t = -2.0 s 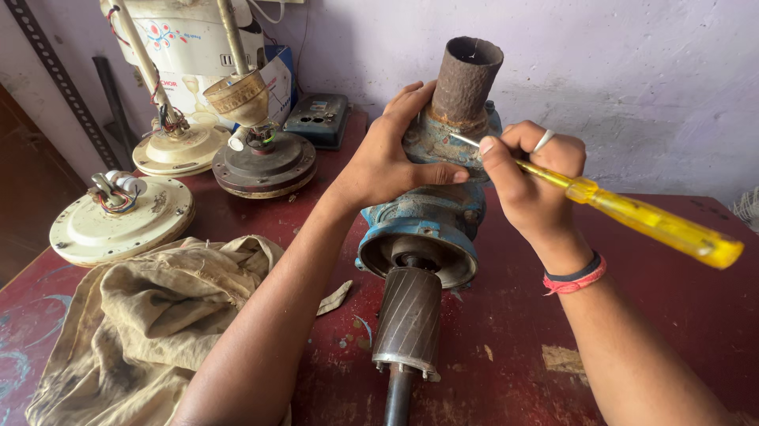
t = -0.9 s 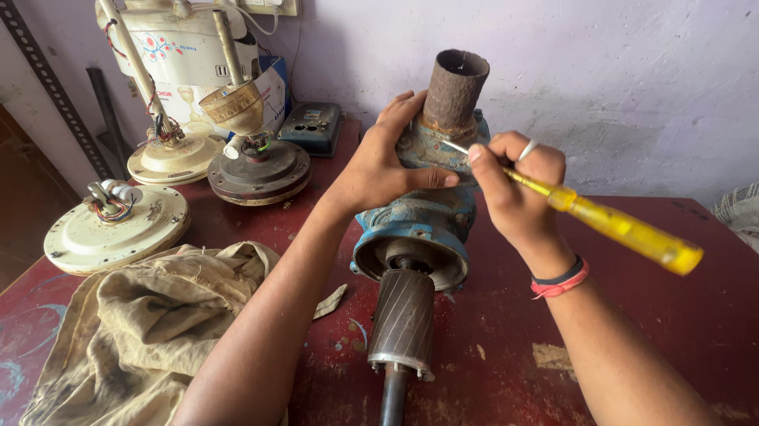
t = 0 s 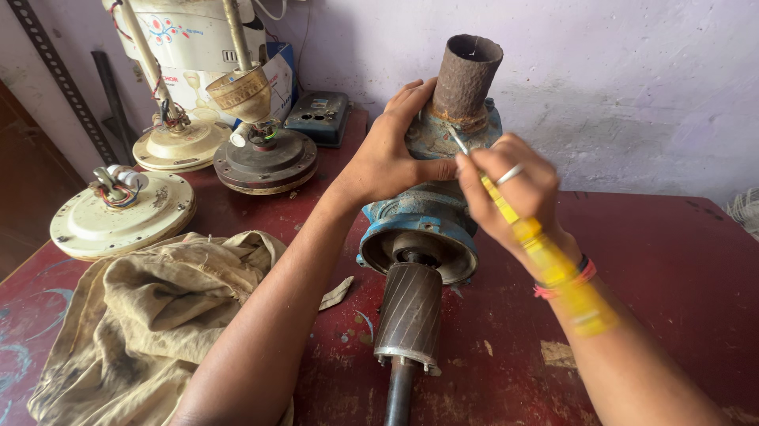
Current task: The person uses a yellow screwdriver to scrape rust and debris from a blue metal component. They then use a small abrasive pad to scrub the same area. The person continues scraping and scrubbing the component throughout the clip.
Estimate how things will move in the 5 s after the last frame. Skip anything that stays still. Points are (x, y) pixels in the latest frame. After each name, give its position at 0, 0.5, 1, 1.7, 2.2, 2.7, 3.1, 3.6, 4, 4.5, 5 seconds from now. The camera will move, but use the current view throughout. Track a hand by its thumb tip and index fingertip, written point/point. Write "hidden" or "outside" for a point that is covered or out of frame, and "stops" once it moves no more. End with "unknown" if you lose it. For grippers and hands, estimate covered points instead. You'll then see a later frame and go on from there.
yellow screwdriver: (529, 234) (604, 174) (573, 211) (564, 204) (555, 213) (568, 201) (595, 187) (575, 193) (584, 191) (584, 188) (590, 184)
left hand: (459, 171)/(437, 76) (440, 124)/(437, 82) (455, 154)/(441, 80) (458, 172)/(439, 80) stops
right hand: (464, 158)/(476, 164) (502, 128)/(504, 142) (479, 143)/(484, 156) (473, 149)/(480, 161) (472, 143)/(483, 158) (468, 148)/(470, 145) (480, 150)/(480, 145) (477, 144)/(477, 140) (476, 147)/(476, 151) (473, 136)/(478, 148) (481, 139)/(486, 158)

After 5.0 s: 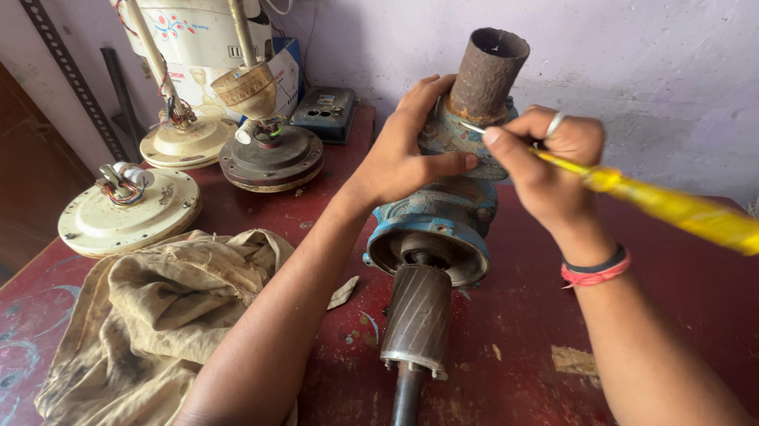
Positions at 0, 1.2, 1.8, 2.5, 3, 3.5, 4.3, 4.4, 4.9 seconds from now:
yellow screwdriver: (611, 182) (614, 179) (553, 214) (623, 164) (643, 136) (632, 144) (629, 144) (635, 148) (614, 160)
left hand: (473, 167)/(459, 78) (473, 169)/(458, 80) (465, 114)/(447, 80) (482, 168)/(457, 77) (478, 165)/(453, 78) stops
right hand: (495, 136)/(500, 155) (489, 130)/(498, 144) (474, 160)/(483, 148) (515, 133)/(516, 130) (540, 118)/(534, 129) (537, 128)/(532, 129) (532, 123)/(528, 130) (530, 126)/(527, 128) (508, 130)/(505, 134)

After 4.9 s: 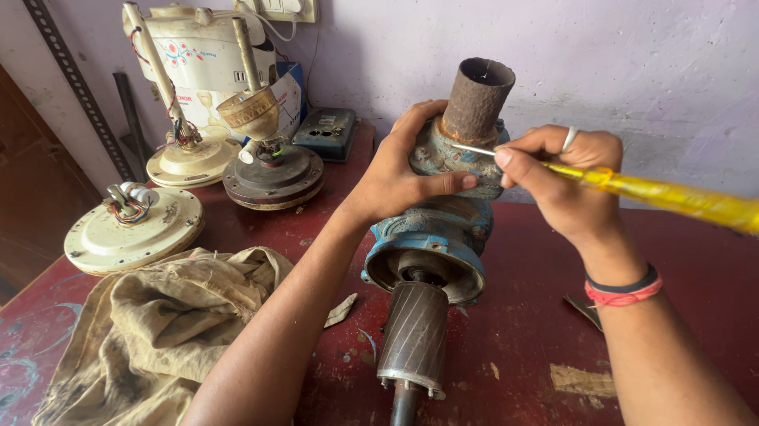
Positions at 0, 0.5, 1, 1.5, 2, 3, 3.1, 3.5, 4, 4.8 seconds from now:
yellow screwdriver: (607, 180) (538, 190) (534, 215) (511, 210) (593, 296) (523, 288) (527, 296) (534, 309) stops
small green-backed abrasive pad: (587, 312) (587, 312) (587, 312) (587, 312) hidden hidden hidden (623, 332) (596, 286) (486, 140)
left hand: (471, 187)/(449, 103) (473, 190)/(452, 106) (472, 187)/(453, 103) (466, 191)/(452, 104) (459, 188)/(452, 101) (452, 177)/(443, 102) (448, 176)/(440, 103) (435, 176)/(428, 100) (441, 176)/(437, 100) (444, 169)/(436, 98)
right hand: (503, 152)/(501, 155) (474, 145)/(478, 151) (488, 170)/(493, 165) (464, 166)/(472, 162) (569, 262)/(552, 265) (527, 312)/(540, 320) (526, 316)/(540, 323) (594, 311)/(617, 287) (591, 262)/(592, 249) (491, 111)/(480, 101)

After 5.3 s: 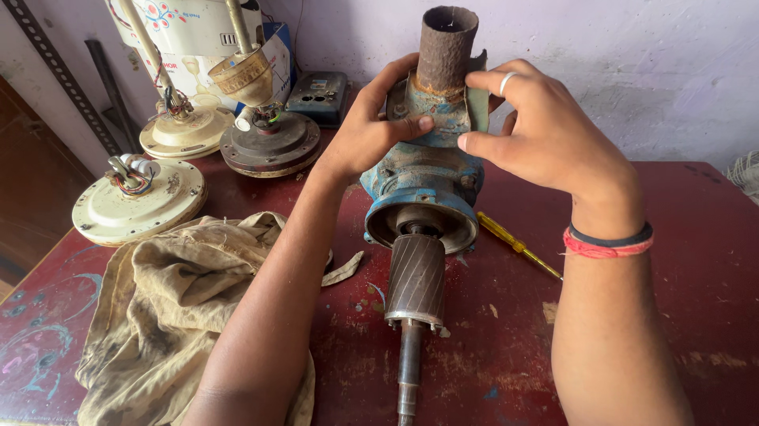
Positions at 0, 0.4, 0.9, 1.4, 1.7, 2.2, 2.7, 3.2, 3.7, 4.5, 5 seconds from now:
small green-backed abrasive pad: (477, 99) (494, 85) (491, 87) (486, 85) (481, 95) (478, 91) (471, 80) (464, 93) (457, 91) (478, 75) (468, 72)
right hand: (466, 145)/(469, 81) (482, 101)/(482, 68) (487, 112)/(479, 78) (477, 95)/(480, 78) (470, 114)/(474, 79) (468, 116)/(473, 83) (477, 91)/(471, 77) (489, 81)/(470, 80) (474, 90)/(464, 80) (466, 86)/(465, 78) (460, 94)/(456, 89)

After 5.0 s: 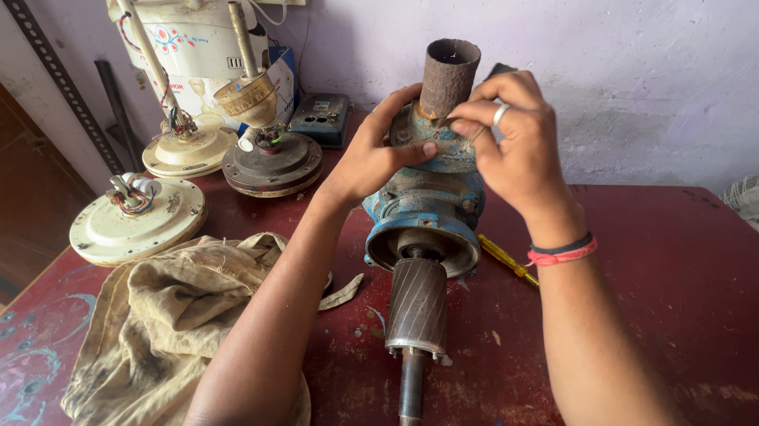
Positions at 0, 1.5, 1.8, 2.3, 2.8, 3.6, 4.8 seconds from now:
small green-backed abrasive pad: (472, 104) (463, 116) (474, 113) (501, 90) (486, 92) (475, 83) (475, 88)
right hand: (462, 123)/(459, 118) (450, 120)/(452, 117) (472, 107)/(475, 108) (503, 97)/(511, 99) (478, 96)/(481, 102) (443, 110)/(470, 94) (408, 175)/(452, 98)

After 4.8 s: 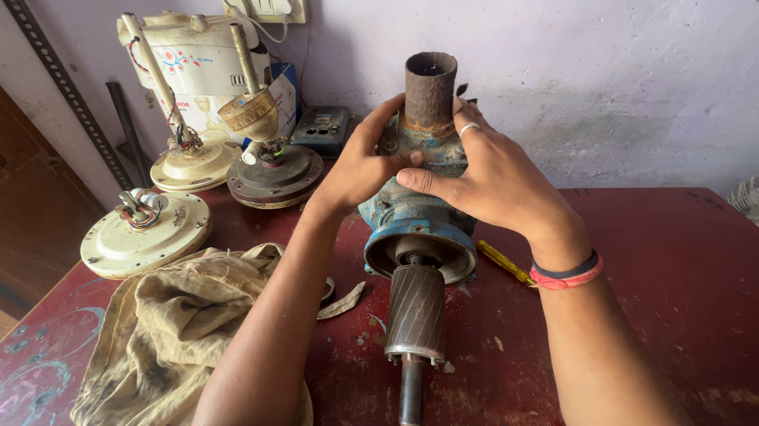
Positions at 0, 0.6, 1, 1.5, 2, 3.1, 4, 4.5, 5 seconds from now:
small green-backed abrasive pad: (461, 97) (469, 109) (466, 109) (469, 105) (468, 109) (458, 111) (448, 116) (445, 124) (454, 115)
right hand: (399, 182)/(442, 107) (458, 113)/(462, 116) (459, 111)/(458, 116) (477, 97)/(464, 113) (461, 103)/(466, 122) (451, 122)/(451, 126) (445, 123)/(442, 117) (443, 129)/(439, 128) (455, 120)/(452, 121)

